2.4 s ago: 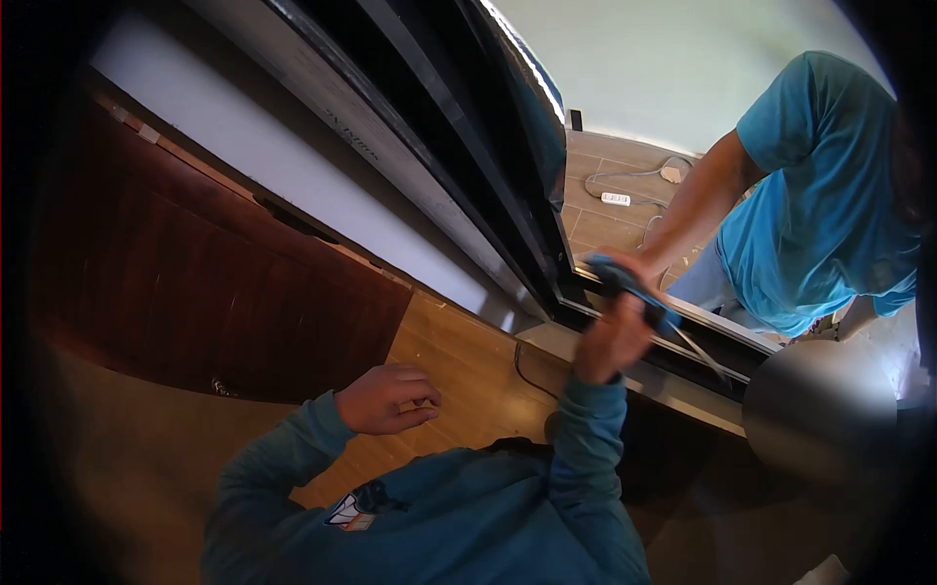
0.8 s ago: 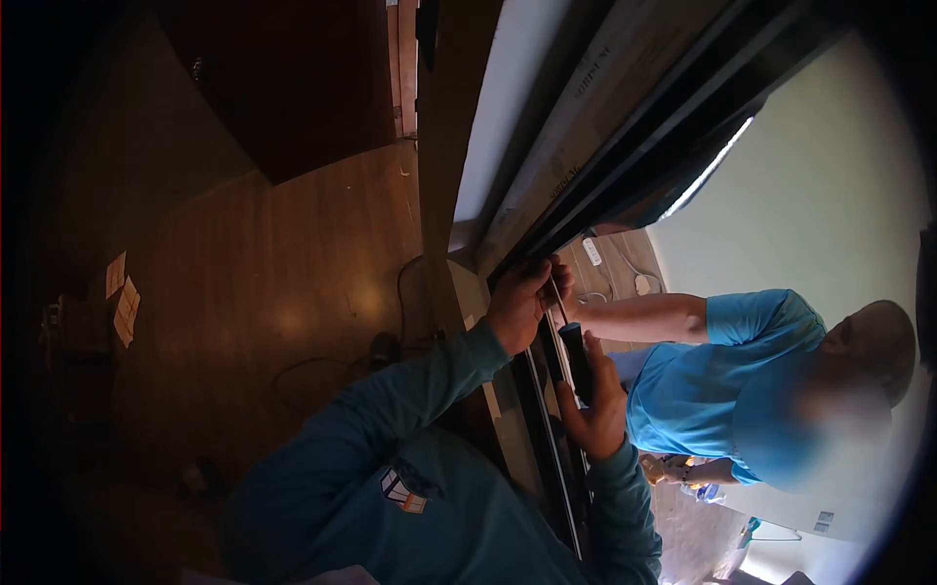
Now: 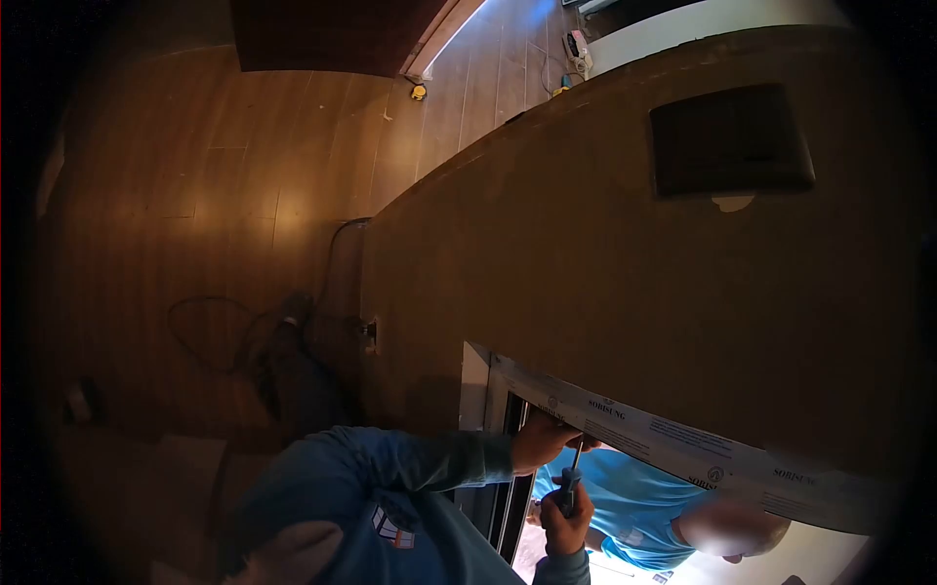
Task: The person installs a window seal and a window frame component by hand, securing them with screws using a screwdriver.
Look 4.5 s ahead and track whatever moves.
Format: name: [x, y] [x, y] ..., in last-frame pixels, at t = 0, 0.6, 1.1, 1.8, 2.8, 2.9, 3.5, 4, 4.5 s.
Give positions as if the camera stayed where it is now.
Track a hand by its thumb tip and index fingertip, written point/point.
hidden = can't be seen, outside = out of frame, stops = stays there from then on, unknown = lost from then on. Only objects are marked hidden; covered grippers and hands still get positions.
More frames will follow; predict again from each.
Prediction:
screwdriver with blue and black handle: [570, 480] [590, 485] [578, 475] [581, 479] [594, 473] [586, 463] [603, 458] [602, 457] [587, 449]
left hand: [590, 429]/[596, 425] [597, 426]/[603, 423] [597, 438]/[603, 435] [607, 435]/[602, 436] [596, 416]/[592, 424] [611, 416]/[603, 423] [610, 405]/[603, 411] [608, 406]/[600, 409] [614, 399]/[605, 401]
right hand: [553, 506]/[573, 480] [576, 510]/[609, 484] [567, 519]/[563, 476] [573, 508]/[591, 471] [582, 495]/[609, 463] [574, 499]/[580, 458] [590, 494]/[588, 475] [591, 483]/[605, 473] [573, 482]/[584, 454]

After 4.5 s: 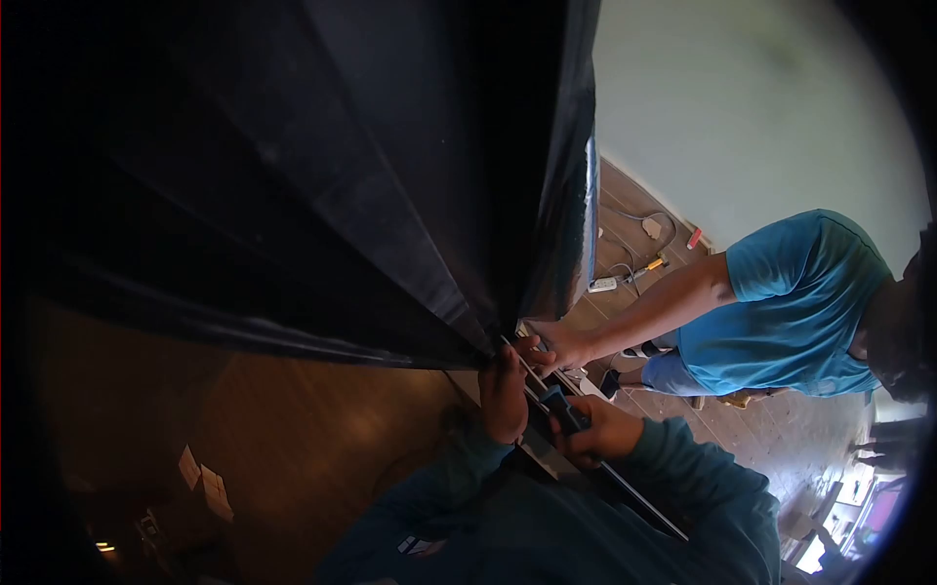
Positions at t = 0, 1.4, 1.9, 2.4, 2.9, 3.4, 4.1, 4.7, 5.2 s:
screwdriver with blue and black handle: [552, 399] [555, 386] [554, 388] [555, 393] [551, 398] [586, 438] hidden hidden [571, 357]
left hand: [509, 343]/[533, 341] [509, 338]/[533, 334] [508, 334]/[532, 333] [504, 338]/[528, 333] [580, 443]/[601, 422] [566, 448]/[578, 443] [560, 434]/[561, 430] [605, 409]/[609, 397] [607, 405]/[609, 398]
right hand: [561, 441]/[551, 407] [570, 438]/[558, 415] [569, 435]/[560, 406] [569, 430]/[563, 397] [612, 390]/[597, 377] [630, 404]/[611, 384] [629, 385]/[604, 366] [633, 366]/[587, 355] [617, 389]/[603, 352]

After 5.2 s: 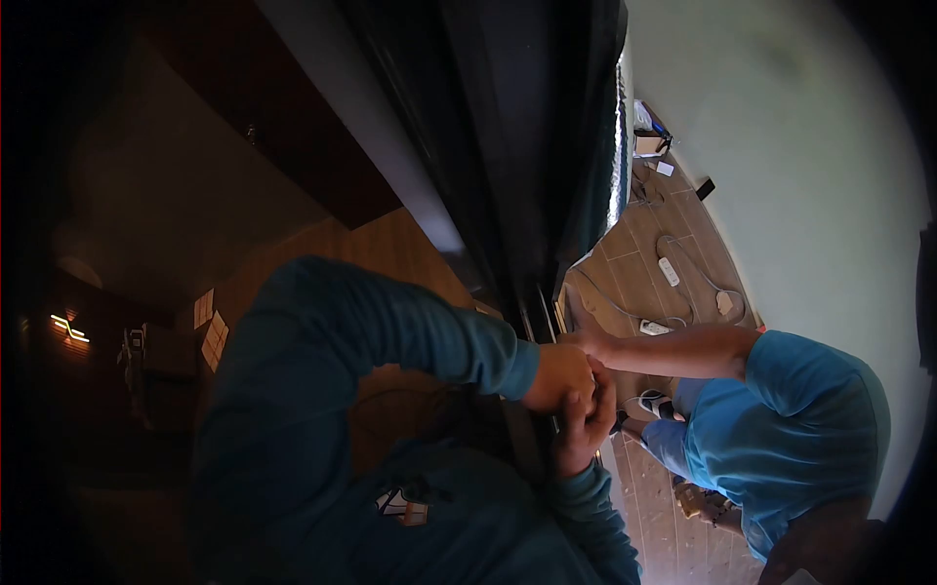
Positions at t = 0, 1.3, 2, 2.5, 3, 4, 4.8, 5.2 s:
screwdriver with blue and black handle: [564, 351] [550, 367] [551, 373] [549, 366] [553, 377] [558, 367] [548, 367] [537, 372]
left hand: [573, 408]/[578, 404] [558, 428]/[564, 419] [568, 431]/[573, 423] [554, 439]/[574, 424] [571, 435]/[584, 431] [557, 425]/[583, 407] [534, 378]/[533, 392] [569, 375]/[562, 387]
right hand: [580, 391]/[590, 360] [530, 414]/[562, 377] [539, 421]/[595, 382] [575, 412]/[573, 381] [526, 438]/[552, 402] [576, 409]/[587, 379] [528, 419]/[549, 397] [520, 424]/[524, 413]

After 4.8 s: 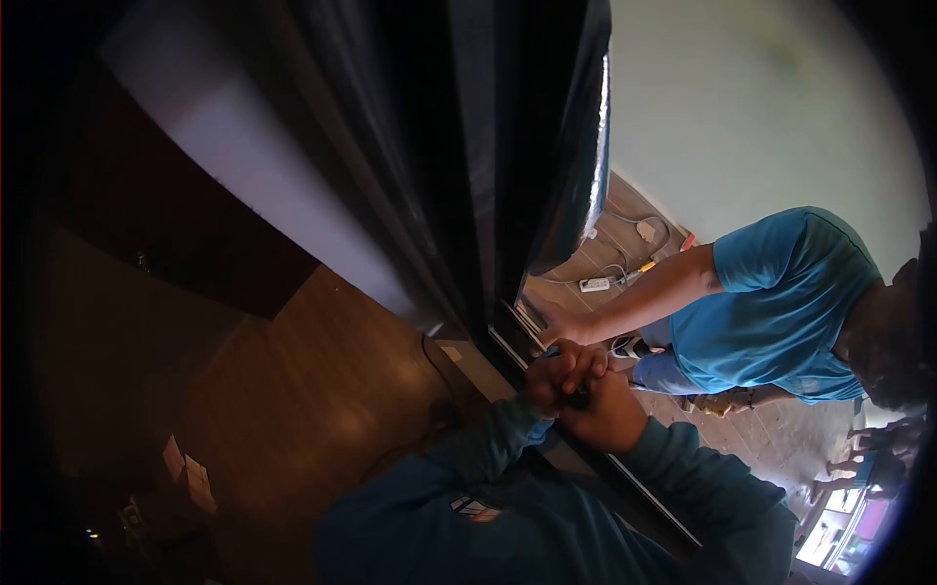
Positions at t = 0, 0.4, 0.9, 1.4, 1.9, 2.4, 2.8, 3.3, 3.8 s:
screwdriver with blue and black handle: [553, 354] [543, 364] [561, 362] [561, 355] [549, 373] [550, 356] [560, 367] [554, 357] [565, 361]
left hand: [548, 371]/[551, 386] [574, 352]/[573, 367] [558, 333]/[569, 344] [552, 306]/[558, 340] [525, 309]/[535, 339] [537, 331]/[545, 362] [566, 347]/[577, 357] [575, 333]/[577, 351] [572, 350]/[563, 363]
right hand: [560, 414]/[568, 382] [556, 424]/[552, 411] [592, 375]/[574, 389] [572, 390]/[579, 371] [559, 419]/[546, 395] [566, 405]/[573, 380] [593, 393]/[567, 372] [589, 394]/[575, 374] [575, 402]/[591, 352]

